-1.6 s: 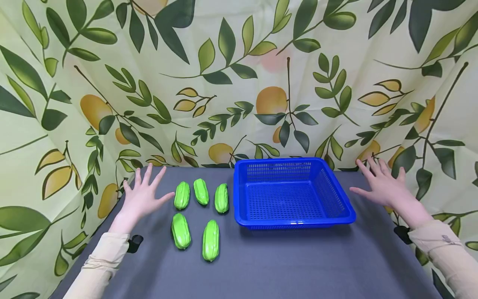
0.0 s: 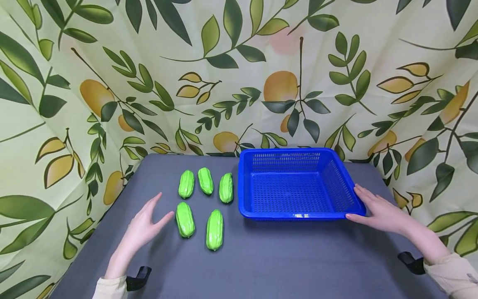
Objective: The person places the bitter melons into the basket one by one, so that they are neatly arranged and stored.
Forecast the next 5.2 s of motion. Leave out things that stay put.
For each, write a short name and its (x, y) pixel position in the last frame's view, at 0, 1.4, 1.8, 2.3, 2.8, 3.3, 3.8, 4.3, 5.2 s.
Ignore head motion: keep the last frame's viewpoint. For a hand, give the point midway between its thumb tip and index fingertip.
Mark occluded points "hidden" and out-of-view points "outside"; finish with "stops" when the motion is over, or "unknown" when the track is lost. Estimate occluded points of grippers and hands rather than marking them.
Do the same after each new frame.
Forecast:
green bitter melon: (185, 219) (185, 219) (186, 218) (187, 217) (187, 217) (182, 209) (181, 201) (200, 183) (227, 160)
left hand: (167, 204) (180, 225) (184, 222) (185, 221) (184, 223) (180, 215) (179, 208) (198, 189) (229, 165)

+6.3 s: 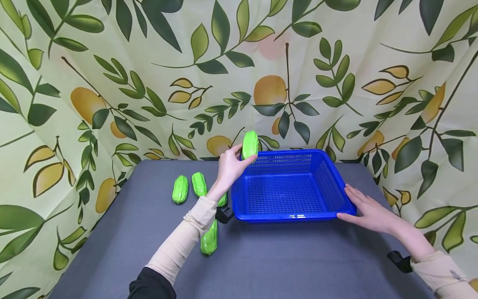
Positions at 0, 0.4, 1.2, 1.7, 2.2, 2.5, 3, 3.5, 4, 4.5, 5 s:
green bitter melon: (250, 146) (261, 140) (265, 145) (267, 157) (261, 163) (259, 167) (259, 171) (255, 174) (253, 178) (252, 181) (252, 193)
left hand: (253, 150) (264, 144) (269, 146) (271, 158) (265, 164) (264, 170) (263, 176) (260, 178) (259, 181) stops

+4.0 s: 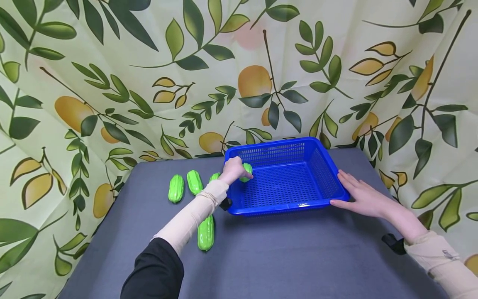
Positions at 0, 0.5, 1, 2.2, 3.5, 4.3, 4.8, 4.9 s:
green bitter melon: (246, 172) (245, 176) (245, 187) stops
left hand: (250, 175) (250, 176) (249, 175) (229, 159) (187, 209) (196, 225) (204, 230) (205, 230)

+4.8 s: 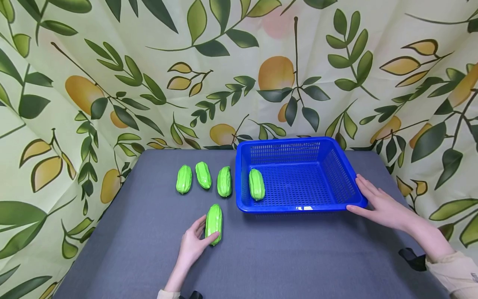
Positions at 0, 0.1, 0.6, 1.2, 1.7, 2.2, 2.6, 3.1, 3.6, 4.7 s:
green bitter melon: (214, 224) (214, 224) (215, 225) (209, 198) (209, 190) (218, 175) (232, 167) (248, 160) (249, 148) (260, 124)
left hand: (214, 226) (214, 226) (215, 226) (208, 201) (209, 193) (217, 178) (230, 170) (248, 161) (249, 148) (262, 124)

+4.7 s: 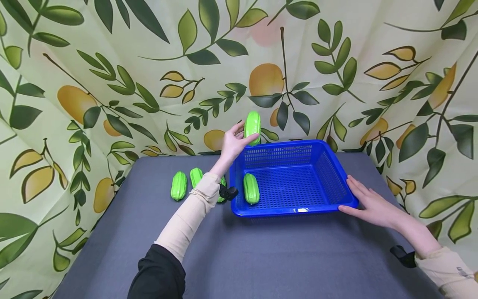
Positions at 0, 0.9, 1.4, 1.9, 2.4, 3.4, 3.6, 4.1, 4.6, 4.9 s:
green bitter melon: (252, 129) (266, 143) (269, 152) (265, 154) (266, 161) (271, 173) (269, 174) (267, 179) (269, 185) (266, 189)
left hand: (254, 128) (269, 142) (272, 150) (268, 152) (270, 160) (276, 171) (274, 173) (273, 182) (270, 182) (271, 170)

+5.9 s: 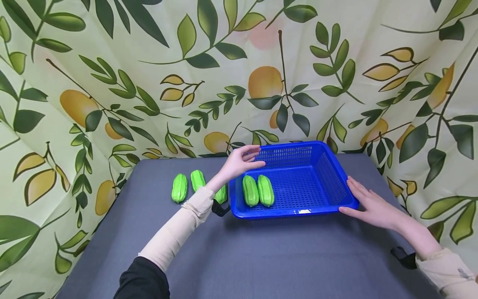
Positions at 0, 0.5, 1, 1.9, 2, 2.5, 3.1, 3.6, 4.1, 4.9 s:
left hand: (264, 156) (253, 154) (238, 153) (221, 158) (218, 159) (214, 164) (206, 171) (210, 176) (216, 183) (220, 188)

